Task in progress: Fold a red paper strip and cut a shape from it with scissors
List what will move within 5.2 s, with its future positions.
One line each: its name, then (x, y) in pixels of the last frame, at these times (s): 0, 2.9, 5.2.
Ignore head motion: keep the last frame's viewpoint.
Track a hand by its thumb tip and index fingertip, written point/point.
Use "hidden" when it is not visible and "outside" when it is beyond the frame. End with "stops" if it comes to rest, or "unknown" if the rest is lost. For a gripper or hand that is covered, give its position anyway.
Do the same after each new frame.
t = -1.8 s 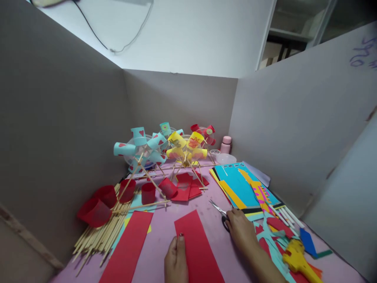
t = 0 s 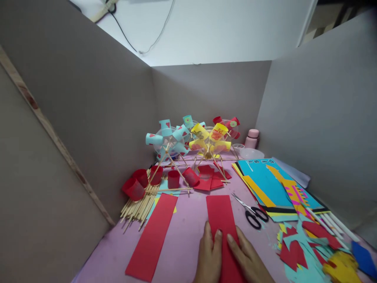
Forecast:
shorter red paper strip: (224, 234) (241, 218) (232, 208)
long red paper strip: (153, 236) (209, 216) (217, 214)
left hand: (220, 230)/(212, 221) (201, 216)/(203, 218) unknown
right hand: (229, 235)/(225, 225) (241, 212)/(232, 212) (226, 225)/(218, 224)

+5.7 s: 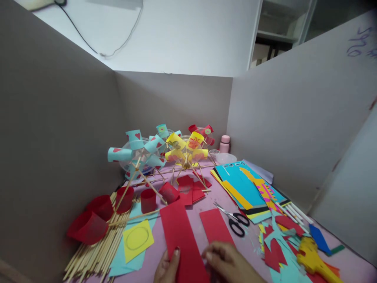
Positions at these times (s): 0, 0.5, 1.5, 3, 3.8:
shorter red paper strip: (217, 231) (217, 231) (217, 231) (227, 227) (230, 223)
long red paper strip: (183, 244) (177, 245) (181, 259) (178, 247) outside
small red paper piece with flower drawing: (185, 197) (184, 198) (204, 235) (182, 263) hidden
left hand: (181, 246)/(180, 239) (175, 245)/(172, 243) (178, 244)/(178, 237) (176, 248)/(174, 236) outside/(217, 282)
right hand: (206, 249)/(207, 260) (187, 200)/(188, 209) (217, 241)/(223, 252) (230, 223)/(234, 223) outside

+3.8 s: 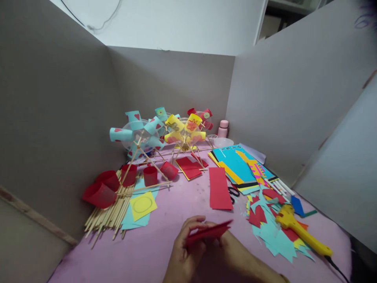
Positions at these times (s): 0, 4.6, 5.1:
long red paper strip: (209, 232) (217, 222) (206, 223)
right hand: (200, 243)/(195, 240) (235, 205)/(206, 191) (227, 230)/(207, 195)

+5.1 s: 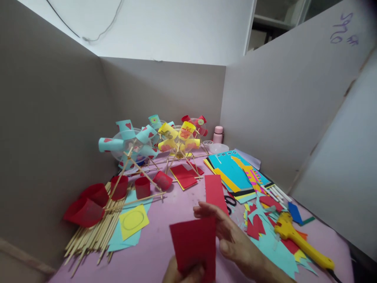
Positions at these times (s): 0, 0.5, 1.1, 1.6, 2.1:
long red paper strip: (201, 244) (193, 244) (193, 241) (185, 235) (202, 239)

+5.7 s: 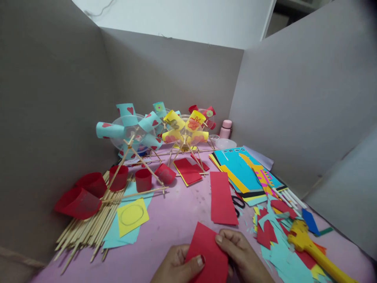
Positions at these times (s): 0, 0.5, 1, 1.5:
black-handled scissors: (237, 202) (237, 202) (236, 204) (267, 233)
long red paper strip: (207, 254) (203, 256) (199, 259) (201, 268)
right hand: (215, 237)/(220, 254) (238, 205)/(233, 197) (238, 209)/(234, 199) (274, 244)/(260, 231)

